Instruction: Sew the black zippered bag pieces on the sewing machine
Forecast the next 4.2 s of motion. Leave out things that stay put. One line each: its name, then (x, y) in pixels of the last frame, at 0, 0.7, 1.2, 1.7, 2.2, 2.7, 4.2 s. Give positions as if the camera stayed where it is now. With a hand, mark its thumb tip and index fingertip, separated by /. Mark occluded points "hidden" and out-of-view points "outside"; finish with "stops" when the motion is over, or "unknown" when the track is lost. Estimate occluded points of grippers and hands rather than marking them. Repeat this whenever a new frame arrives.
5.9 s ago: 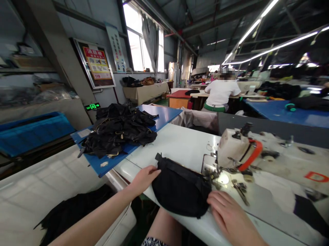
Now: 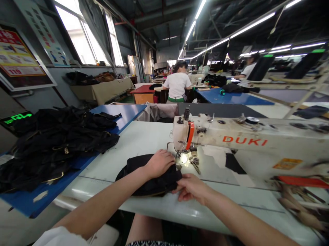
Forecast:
black zippered bag piece: (149, 175) (152, 171) (151, 171) (148, 171) (149, 168) (155, 157) (155, 159)
left hand: (176, 163)/(174, 163) (179, 164)/(177, 163) (179, 167)/(181, 165) (167, 171)/(172, 174) (168, 170)/(178, 164) (172, 160)/(180, 157) (167, 159)/(175, 156)
right hand: (175, 183)/(175, 183) (181, 179)/(179, 183) (182, 184)/(175, 182) (183, 185)/(175, 181) (183, 180)/(176, 176) (184, 169)/(179, 167) (187, 169)/(181, 171)

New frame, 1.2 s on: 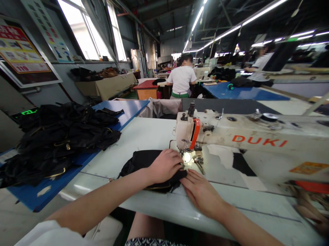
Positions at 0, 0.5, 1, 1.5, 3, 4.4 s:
black zippered bag piece: (152, 169) (149, 170) (150, 166) (157, 155) stops
left hand: (182, 167)/(184, 164) (169, 171)/(174, 173) (171, 169)/(181, 163) (174, 159)/(183, 156) (169, 158)/(178, 154) (180, 169)/(183, 167)
right hand: (185, 185)/(177, 183) (185, 186)/(177, 181) (186, 180)/(178, 176) (188, 169)/(182, 166) (191, 169)/(184, 171) (191, 171)/(184, 172)

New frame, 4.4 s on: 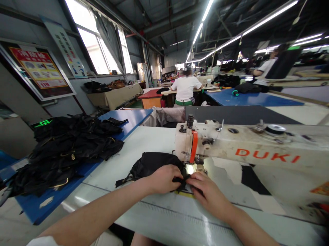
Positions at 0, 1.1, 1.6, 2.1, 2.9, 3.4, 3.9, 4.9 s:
left hand: (181, 184)/(185, 182) (168, 182)/(173, 180) (170, 184)/(173, 183) (176, 182)/(184, 178) (176, 179)/(185, 180) (180, 180)/(186, 179) (180, 181)/(186, 178) (178, 176)/(185, 175)
right hand: (193, 187)/(185, 187) (194, 188)/(186, 188) (195, 188)/(186, 188) (197, 189)/(187, 188) (196, 189)/(187, 188) (195, 188)/(188, 189) (195, 188)/(187, 188) (191, 178)/(186, 175)

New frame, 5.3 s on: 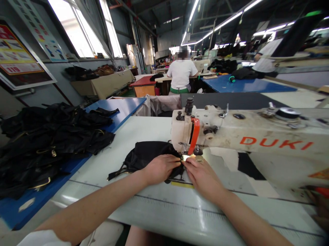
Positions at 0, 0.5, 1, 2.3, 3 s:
left hand: (175, 167)/(182, 165) (174, 167)/(183, 165) (171, 168)/(182, 165) (170, 162)/(182, 161) (168, 166)/(178, 165)

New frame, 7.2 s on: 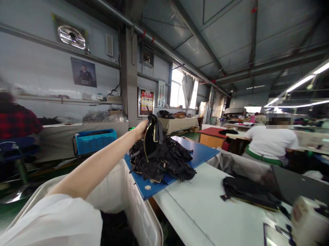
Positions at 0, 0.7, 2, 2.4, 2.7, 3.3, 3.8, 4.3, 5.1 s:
black zippered bag piece: hidden outside outside outside outside outside outside outside (236, 234)

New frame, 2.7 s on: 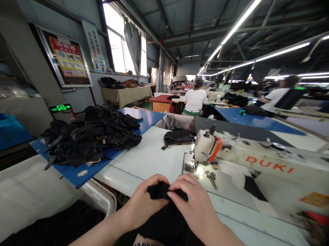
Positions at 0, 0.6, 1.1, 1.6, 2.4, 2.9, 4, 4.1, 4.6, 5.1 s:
black zippered bag piece: (164, 217) (170, 212) (166, 213) (164, 212) (164, 170) (165, 165) hidden hidden hidden hidden
left hand: (165, 201)/(168, 187) (172, 197)/(175, 185) (171, 190)/(171, 187) (165, 190)/(165, 186) (180, 189)/(185, 185) (178, 179)/(188, 178) unknown
right hand: (171, 191)/(171, 193) (181, 186)/(180, 194) (180, 183)/(180, 191) (178, 183)/(177, 189) (185, 184)/(186, 184) (213, 182)/(207, 181) (257, 195)/(258, 195) (255, 194)/(259, 194) (273, 197)/(262, 192) (270, 181)/(265, 185)

